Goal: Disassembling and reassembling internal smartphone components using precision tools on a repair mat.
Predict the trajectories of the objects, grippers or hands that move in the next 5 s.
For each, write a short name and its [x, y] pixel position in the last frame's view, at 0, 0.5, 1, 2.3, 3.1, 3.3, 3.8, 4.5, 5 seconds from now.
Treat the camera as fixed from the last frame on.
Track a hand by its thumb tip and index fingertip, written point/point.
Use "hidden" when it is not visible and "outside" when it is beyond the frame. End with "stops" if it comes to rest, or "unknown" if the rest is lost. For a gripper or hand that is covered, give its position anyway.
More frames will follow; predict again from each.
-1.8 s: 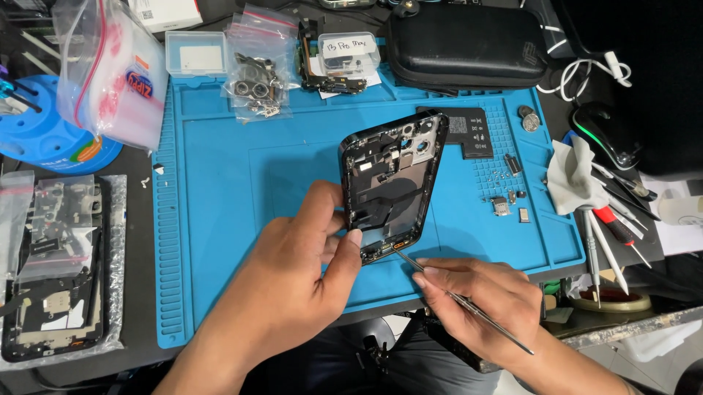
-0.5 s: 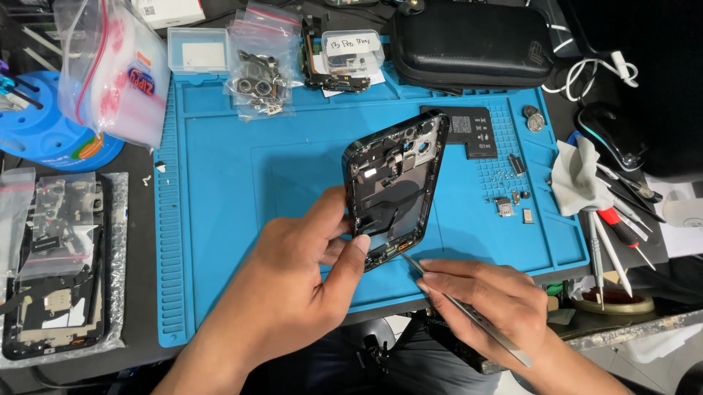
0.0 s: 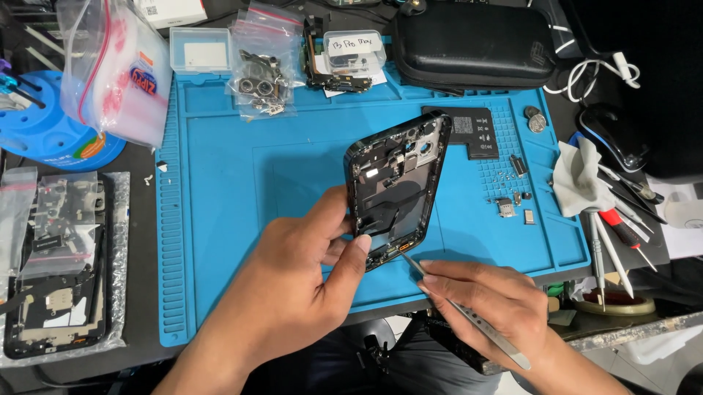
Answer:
metal tweezers: [468, 312] [464, 316] [474, 307] [460, 313] [462, 315] [493, 315] [524, 279] [564, 234] [564, 234]
silver precision screwdriver: [598, 261] [598, 261] [598, 261] [598, 261] [598, 261] [598, 261] [598, 257] [599, 252] [540, 242]
left hand: [369, 242]/[383, 198] [371, 241]/[382, 197] [371, 246]/[379, 219] [372, 243]/[383, 204] [372, 244]/[380, 210] [371, 243]/[378, 207] [351, 230]/[354, 200] [359, 228]/[362, 201] [353, 225]/[363, 195]
right hand: [429, 300]/[424, 284] [426, 295]/[425, 285] [426, 293]/[432, 279] [420, 302]/[418, 287] [418, 301]/[420, 288] [440, 303]/[446, 286] [603, 235]/[569, 210] [605, 286]/[597, 245] [517, 268]/[610, 190]

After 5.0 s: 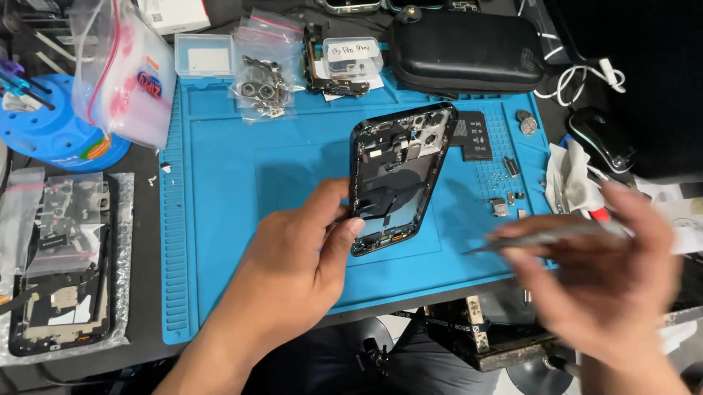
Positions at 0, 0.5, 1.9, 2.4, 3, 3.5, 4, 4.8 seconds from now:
silver precision screwdriver: [538, 237] [434, 221] [429, 216] [429, 210] [425, 215] [430, 212] [448, 215] [417, 230]
right hand: [515, 265]/[603, 187] [432, 241]/[458, 189] [413, 239]/[441, 182] [419, 229]/[441, 175] [403, 238]/[434, 181] [423, 226]/[439, 179] [446, 225]/[479, 175] [411, 245]/[431, 207]

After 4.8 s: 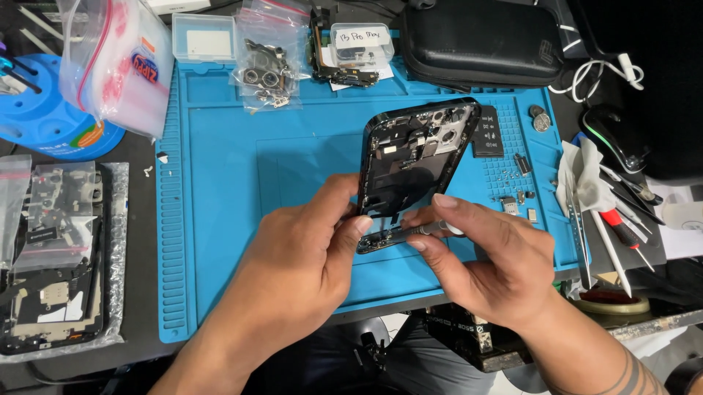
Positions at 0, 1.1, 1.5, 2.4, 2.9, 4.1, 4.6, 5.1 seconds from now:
black smartphone housing: [413, 173] [413, 174] [413, 174] [400, 177] [392, 177] [413, 178] [413, 176] [405, 177]
metal tweezers: [578, 230] [578, 230] [578, 230] [578, 230] [593, 218] [438, 256] [439, 254] [553, 231]
silver precision screwdriver: [428, 228] [417, 207] [415, 216] [665, 220] hidden hidden hidden hidden
left hand: [365, 220]/[377, 187] [365, 220]/[377, 187] [367, 221]/[379, 185] [361, 223]/[364, 194] [360, 224]/[361, 198] [377, 228]/[381, 195] [379, 230]/[383, 195] [376, 230]/[378, 200]
right hand: [418, 242]/[441, 203] [402, 228]/[421, 172] [404, 235]/[420, 180] [646, 239]/[689, 180] [579, 233]/[579, 206] [453, 284]/[440, 250] [469, 283]/[446, 253] [569, 259]/[562, 233]

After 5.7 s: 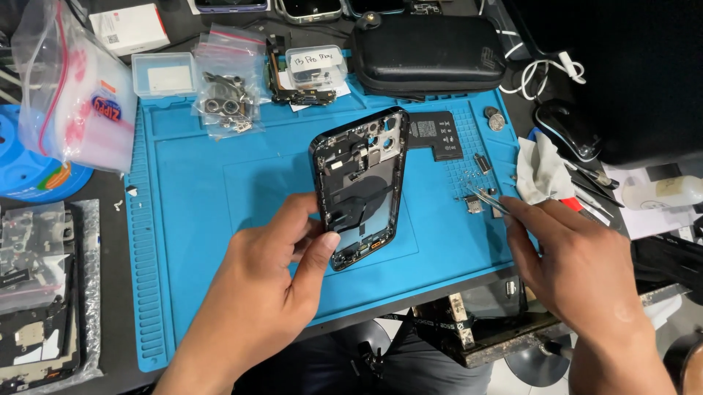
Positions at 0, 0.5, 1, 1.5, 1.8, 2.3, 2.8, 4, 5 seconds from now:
black smartphone housing: [359, 188] [358, 187] [366, 186] [366, 184] [369, 188] [367, 185] [362, 188] [353, 191] [337, 240]
metal tweezers: [495, 205] [476, 207] [397, 271] [393, 265] [393, 267] [404, 264] [487, 199] [554, 223] [554, 223]
left hand: [334, 240]/[336, 213] [332, 239]/[336, 210] [335, 237]/[340, 205] [337, 238]/[340, 206] [346, 247]/[351, 214] [341, 241]/[344, 207] [339, 240]/[342, 209] [330, 242]/[327, 217] [304, 212]/[316, 201]
right hand: [514, 220]/[505, 199] [506, 235]/[484, 199] [420, 291]/[401, 261] [417, 287]/[402, 259] [414, 294]/[402, 261] [431, 287]/[414, 259] [510, 217]/[494, 188] [575, 229]/[586, 208] [600, 253]/[589, 238]

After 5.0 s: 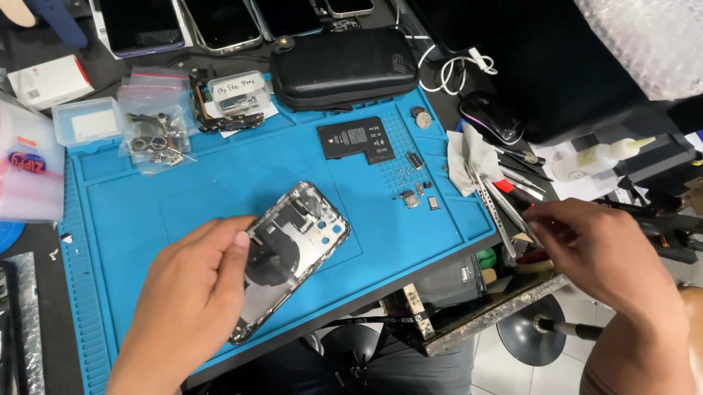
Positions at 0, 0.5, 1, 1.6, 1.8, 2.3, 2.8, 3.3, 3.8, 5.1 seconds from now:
black smartphone housing: [282, 257] [289, 254] [299, 255] [305, 253] [303, 253] [302, 256] [304, 253] [304, 252] [294, 256] [295, 254]
white stylus-shaped pry tool: [516, 214] [556, 210] [578, 192] [556, 195] [578, 215] [558, 230] [623, 189] [509, 152] [576, 211] [276, 274]
red and black screwdriver: [513, 193] [513, 193] [513, 193] [513, 193] [513, 193] [515, 204] [600, 130] [518, 140] [507, 167] [507, 167]
left hand: [241, 236]/[259, 222] [291, 308]/[273, 211] [290, 306]/[283, 218] [294, 305]/[287, 217] [296, 303]/[285, 218] [299, 304]/[284, 216] [300, 303]/[286, 220] [302, 306]/[287, 221] [273, 319]/[254, 217] [261, 317]/[229, 217]
right hand: [537, 230]/[527, 218] [557, 223]/[544, 201] [595, 200]/[597, 171] [580, 224]/[598, 236] [582, 242]/[574, 217] [516, 232]/[523, 212] [574, 167]/[577, 155] [489, 152]/[491, 133] [582, 221]/[564, 176] [348, 267]/[310, 259]

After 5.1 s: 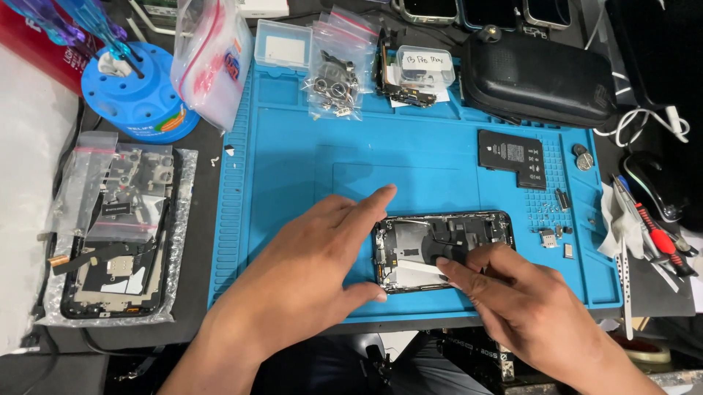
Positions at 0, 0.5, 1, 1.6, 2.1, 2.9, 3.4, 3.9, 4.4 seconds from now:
left hand: [379, 298]/[389, 190] [379, 300]/[390, 193] [379, 300]/[391, 194] [383, 301]/[393, 229] [379, 299]/[394, 233] [376, 298]/[393, 233] [375, 296]/[394, 232] [376, 297]/[393, 234] [372, 295]/[392, 228]

